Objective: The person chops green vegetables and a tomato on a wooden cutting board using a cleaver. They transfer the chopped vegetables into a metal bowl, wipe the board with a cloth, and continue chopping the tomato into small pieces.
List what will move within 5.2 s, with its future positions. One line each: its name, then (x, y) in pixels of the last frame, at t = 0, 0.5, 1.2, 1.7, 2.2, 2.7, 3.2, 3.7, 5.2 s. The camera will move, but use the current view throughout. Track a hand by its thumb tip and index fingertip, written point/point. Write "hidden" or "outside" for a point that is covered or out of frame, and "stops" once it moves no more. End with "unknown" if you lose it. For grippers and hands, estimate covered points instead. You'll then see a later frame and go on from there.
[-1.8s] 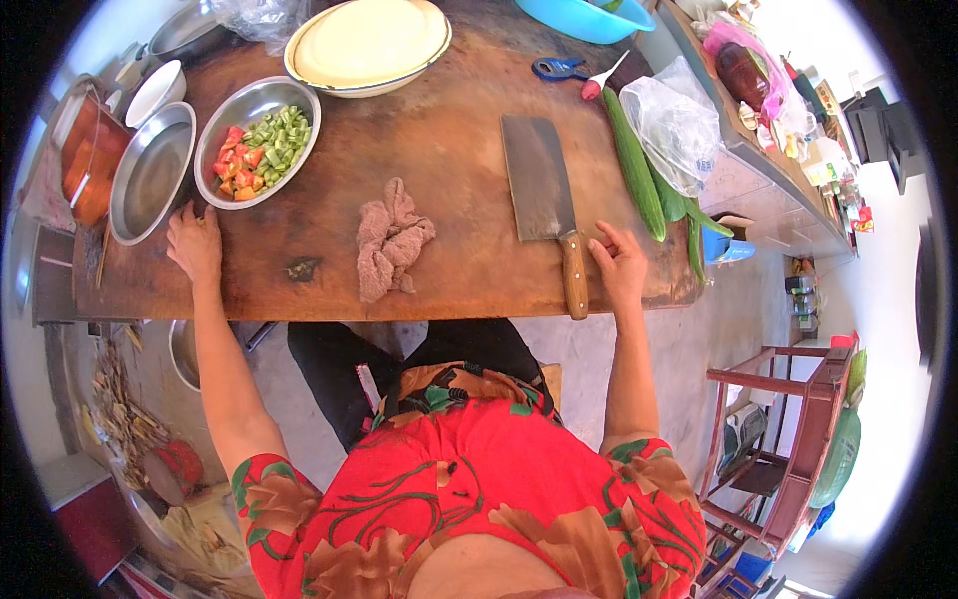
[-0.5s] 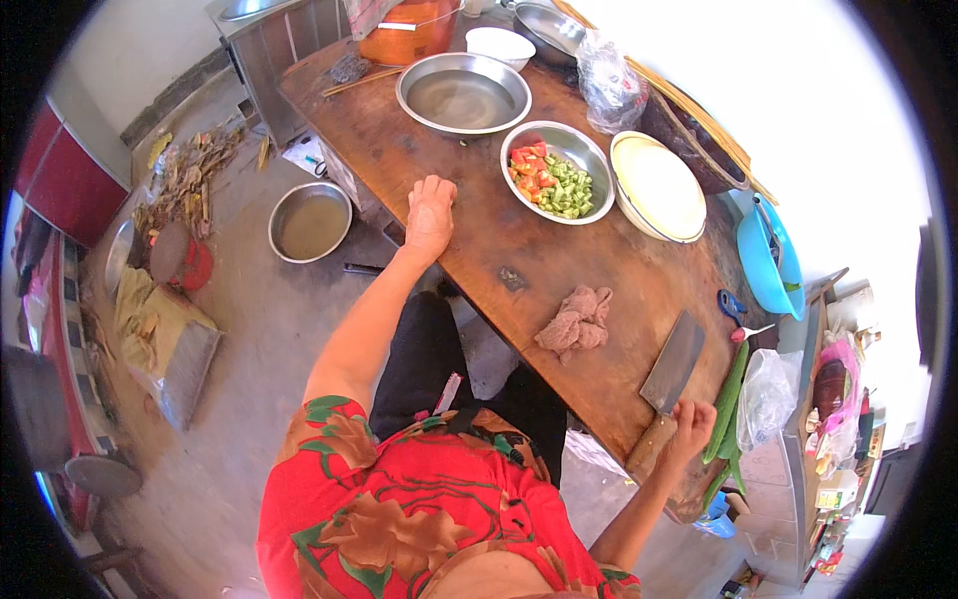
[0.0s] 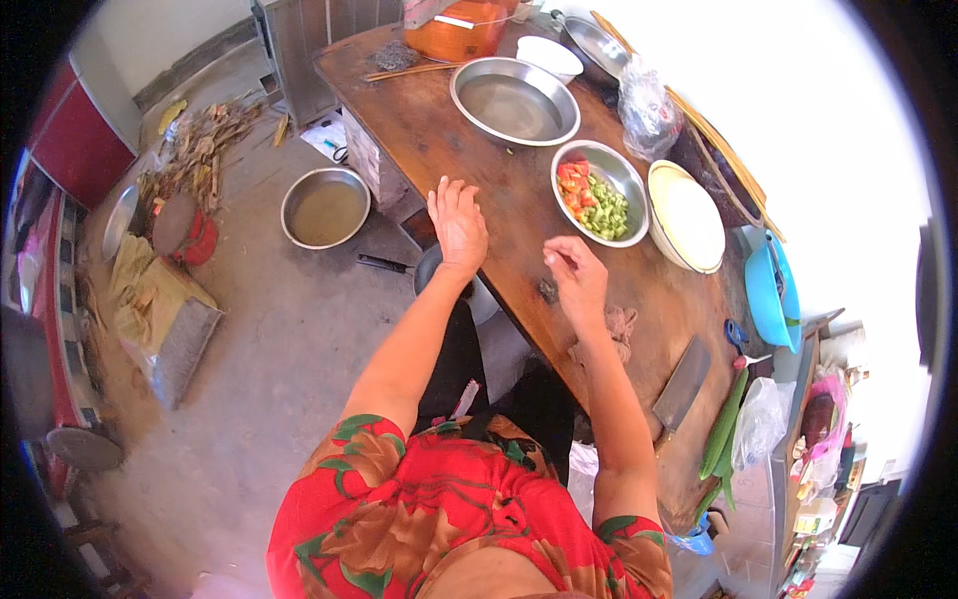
pinkish-brown cloth: (617, 332) (617, 332) (617, 332) (617, 332) (617, 332) (605, 339) (533, 245) (509, 193) (589, 346)
handful of yellow-orange tomato scraps: hidden (470, 204) (461, 214) (441, 219) (437, 248) (434, 275) (435, 272) (442, 271) (458, 342)
left hand: (474, 208)/(474, 189) (469, 209)/(457, 183) (469, 208)/(450, 184) (417, 211)/(416, 192) (403, 242)/(416, 220) (418, 255)/(431, 247) (420, 251)/(434, 242) (425, 249)/(439, 239) (449, 318)/(465, 317)
right hand: (550, 255)/(550, 245) (511, 181)/(517, 156) (490, 197)/(487, 175) (451, 202)/(450, 183) (408, 250)/(398, 232) (596, 351)/(622, 320) (527, 258)/(539, 219) (501, 203)/(506, 169) (601, 346)/(613, 318)

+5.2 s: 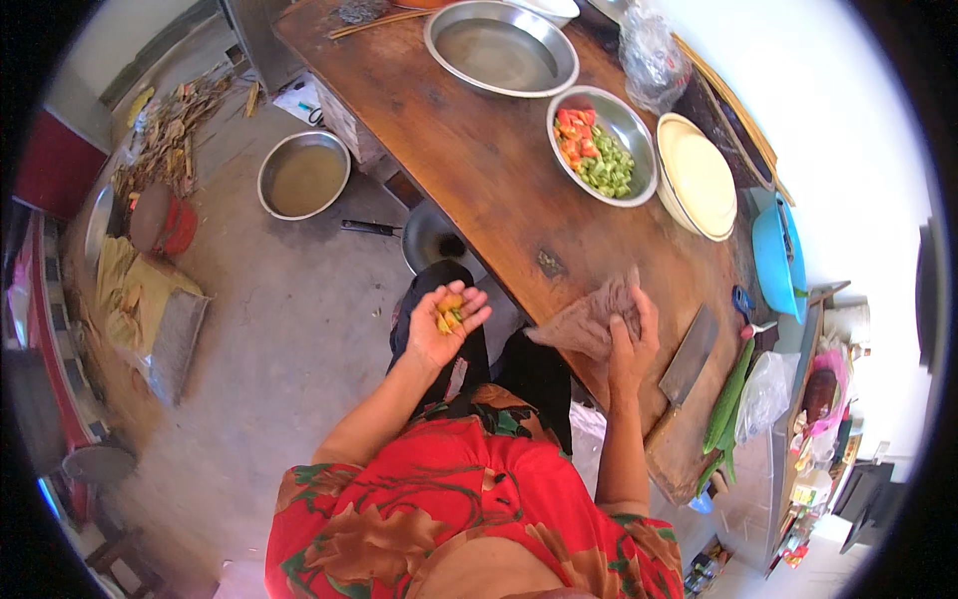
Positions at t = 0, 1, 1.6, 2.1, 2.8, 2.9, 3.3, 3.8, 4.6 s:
pinkish-brown cloth: (591, 319) (493, 166) (478, 226) (572, 292) (590, 289) stops
handful of yellow-orange tomato scraps: (449, 314) (429, 300) (425, 298) (441, 309) (426, 277) (422, 255) (456, 148) hidden hidden
left hand: (439, 288)/(456, 286) (416, 278)/(431, 275) (414, 276)/(428, 271) (432, 285)/(447, 284) (418, 239)/(430, 252) (416, 214)/(428, 229) (453, 114)/(467, 131) (485, 154)/(489, 170) (461, 177)/(459, 192)
right hand: (604, 319)/(619, 290) (495, 141)/(507, 120) (486, 233)/(488, 208) (588, 294)/(606, 261) (658, 411)/(683, 400) (661, 408)/(684, 397) (664, 410)/(685, 396) (656, 419)/(679, 403) (627, 443)/(654, 424)

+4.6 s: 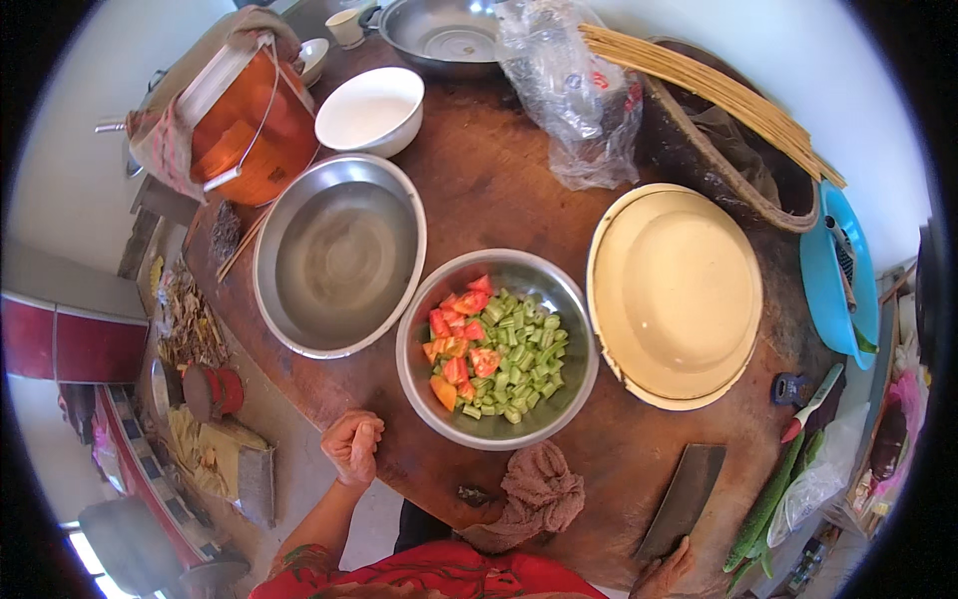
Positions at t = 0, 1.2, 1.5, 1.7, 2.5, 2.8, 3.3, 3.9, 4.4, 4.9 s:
cleaver with wooden handle: (677, 512) (677, 512) (677, 512) (677, 512) (677, 512) (677, 512) (660, 523) (532, 514) (225, 433) (233, 407)
handful of yellow-orange tomato scraps: hidden (380, 426) hidden hidden hidden (398, 418) (347, 453) (298, 486) (271, 542) (272, 562)
left hand: (366, 422)/(378, 427) (384, 383)/(394, 398) (393, 383)/(404, 399) (406, 384)/(416, 402) (403, 381)/(411, 398) (399, 378)/(404, 396) (407, 377)/(416, 394) (283, 456)/(297, 466) (254, 525)/(265, 529) (254, 549)/(265, 550)
right hand: (650, 556)/(682, 534) (639, 553)/(669, 530) (640, 537)/(660, 519) (645, 535)/(673, 513) (641, 535)/(658, 517) (643, 527)/(657, 512) (634, 531)/(648, 516) (539, 564)/(546, 545) (297, 538)/(294, 485) (308, 501)/(298, 457)

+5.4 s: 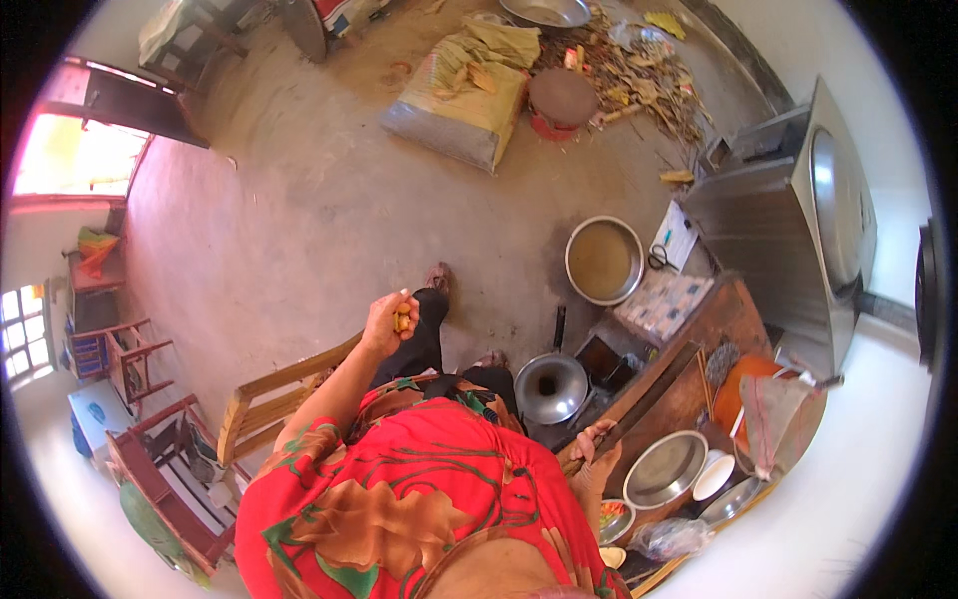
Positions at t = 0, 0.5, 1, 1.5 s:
cleaver with wooden handle: (641, 404) (619, 260) (547, 86) (287, 25)
handful of yellow-orange tomato scraps: (401, 317) (360, 232) (315, 213) (283, 216)
left hand: (404, 288)/(413, 303) (358, 206)/(368, 219) (300, 196)/(316, 199) (267, 212)/(279, 207)
right hand: (578, 433)/(601, 424) (543, 320)/(570, 307) (531, 148)/(541, 126) (324, 60)/(319, 48)

